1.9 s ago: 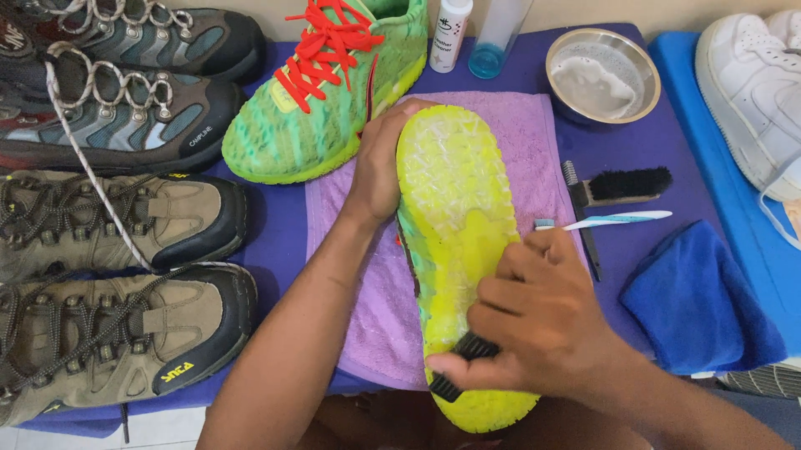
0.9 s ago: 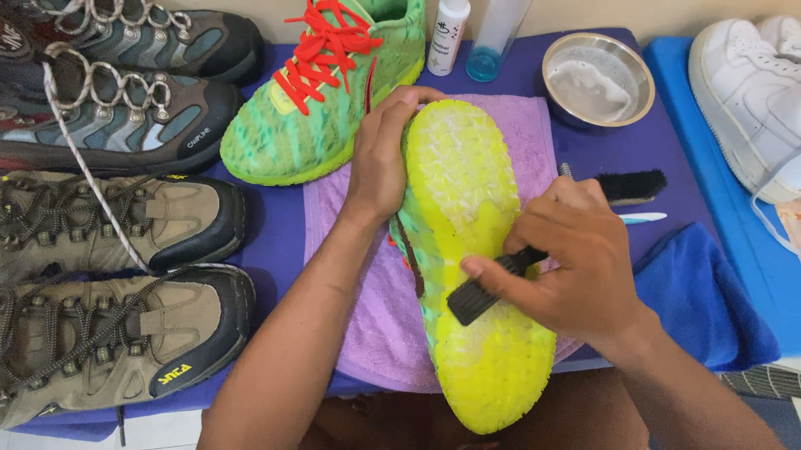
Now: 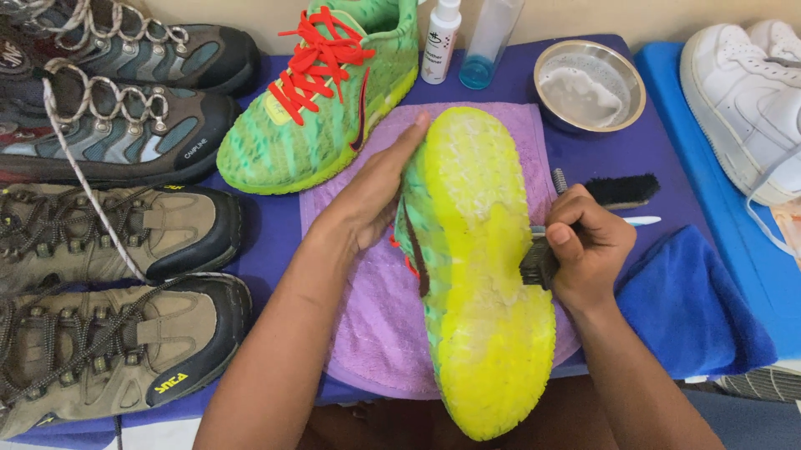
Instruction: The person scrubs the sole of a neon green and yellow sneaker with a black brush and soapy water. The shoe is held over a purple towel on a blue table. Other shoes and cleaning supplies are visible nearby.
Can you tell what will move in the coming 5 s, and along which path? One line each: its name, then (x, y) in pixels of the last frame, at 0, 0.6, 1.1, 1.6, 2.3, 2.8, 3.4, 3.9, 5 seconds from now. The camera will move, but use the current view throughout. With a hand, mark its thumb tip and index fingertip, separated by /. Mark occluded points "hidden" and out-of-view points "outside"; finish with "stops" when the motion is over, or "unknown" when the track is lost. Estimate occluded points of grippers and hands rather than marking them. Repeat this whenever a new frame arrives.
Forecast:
neon green and yellow sneaker: (477, 267) (462, 249) (461, 247) (462, 247) (461, 247) (459, 246) (457, 246) (463, 242) (463, 241)
black scrubbing brush: (543, 259) (554, 241) (526, 184) (530, 185) (514, 277) (486, 329) (497, 265) (501, 282) (565, 214)
left hand: (441, 102)/(439, 119) (416, 119)/(407, 79) (444, 129)/(435, 91) (445, 130)/(438, 95) (443, 130)/(436, 96) (444, 130)/(437, 96) (443, 132)/(436, 96) (443, 131)/(436, 92) (421, 116)/(433, 88)
right hand: (548, 223)/(549, 240) (573, 207)/(565, 231) (494, 160)/(541, 168) (495, 152)/(551, 172) (472, 265)/(524, 267) (432, 338)/(485, 313) (450, 264)/(507, 249) (457, 284)/(513, 264) (544, 178)/(576, 203)

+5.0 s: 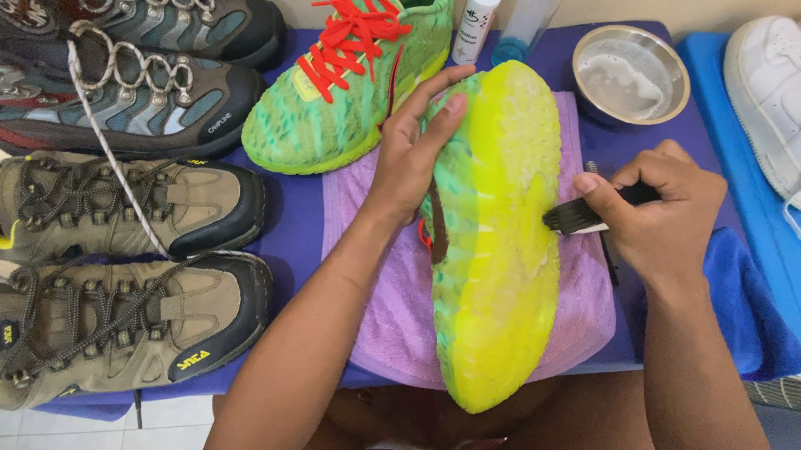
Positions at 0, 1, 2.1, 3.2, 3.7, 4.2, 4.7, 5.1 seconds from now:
neon green and yellow sneaker: (494, 233) (472, 238) (462, 208) (470, 212) (466, 212) (467, 214) (482, 223) (478, 224)
black scrubbing brush: (598, 210) (528, 354) (567, 287) (562, 313) (551, 318) (558, 268) (519, 133) (543, 104)
left hand: (461, 99)/(473, 70) (406, 89)/(453, 82) (370, 70)/(423, 58) (380, 70)/(438, 61) (397, 73)/(437, 72) (402, 79)/(445, 85) (408, 72)/(474, 79) (410, 76)/(468, 80)
right hand: (580, 171)/(612, 199) (474, 360)/(547, 334) (530, 279)/(582, 271) (520, 305)/(588, 300) (514, 316)/(563, 298) (522, 261)/(568, 246) (467, 125)/(524, 111) (497, 90)/(561, 85)

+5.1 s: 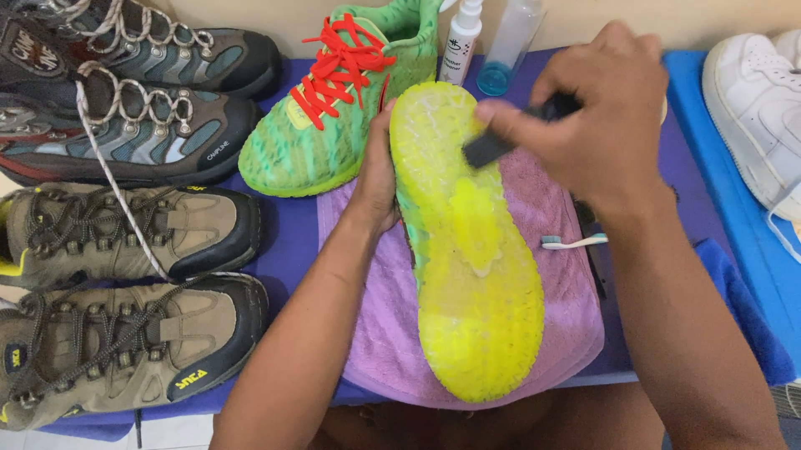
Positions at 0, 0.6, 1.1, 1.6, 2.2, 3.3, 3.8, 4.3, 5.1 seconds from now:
neon green and yellow sneaker: (467, 240) (470, 240) (464, 243) (476, 248) (475, 251) (472, 251) stops
black scrubbing brush: (521, 127) (506, 137) (473, 112) (435, 143) (467, 98) (492, 81) (512, 107) (519, 118) (523, 148)
left hand: (396, 102)/(453, 104) (403, 104)/(469, 100) (395, 104)/(431, 107) (398, 114)/(425, 97) (403, 107)/(436, 102) (399, 108)/(425, 110) (396, 108)/(427, 113) (400, 107)/(431, 115) (404, 113)/(441, 109)
right hand: (477, 115)/(536, 109) (462, 121)/(523, 118) (436, 87)/(495, 100) (389, 133)/(451, 126) (422, 77)/(490, 83) (448, 54)/(501, 74) (461, 92)/(527, 95) (474, 102)/(538, 110) (481, 128)/(543, 133)

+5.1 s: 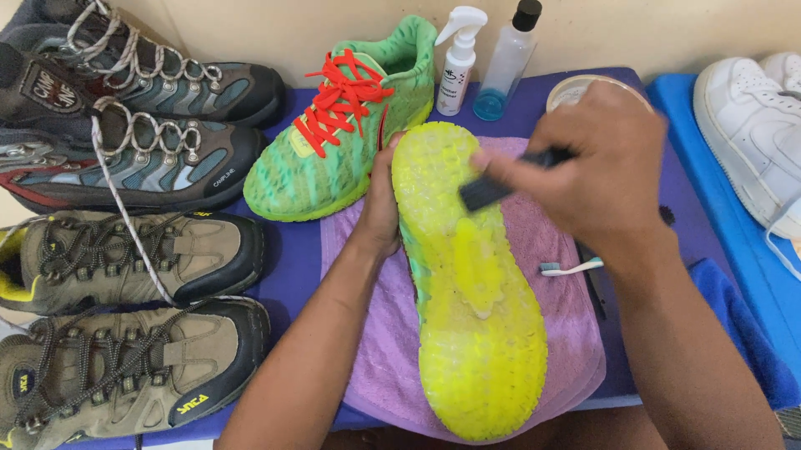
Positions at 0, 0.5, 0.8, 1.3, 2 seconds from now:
black scrubbing brush: (516, 175) (539, 281) (518, 241) (495, 291) (513, 412)
left hand: (402, 141)/(437, 136) (402, 146)/(431, 141) (400, 140)/(438, 139) (406, 140)/(441, 137) (396, 145)/(412, 158)
right hand: (474, 156)/(535, 160) (495, 282)/(556, 277) (475, 228)/(536, 232) (451, 300)/(519, 277) (471, 427)/(546, 411)

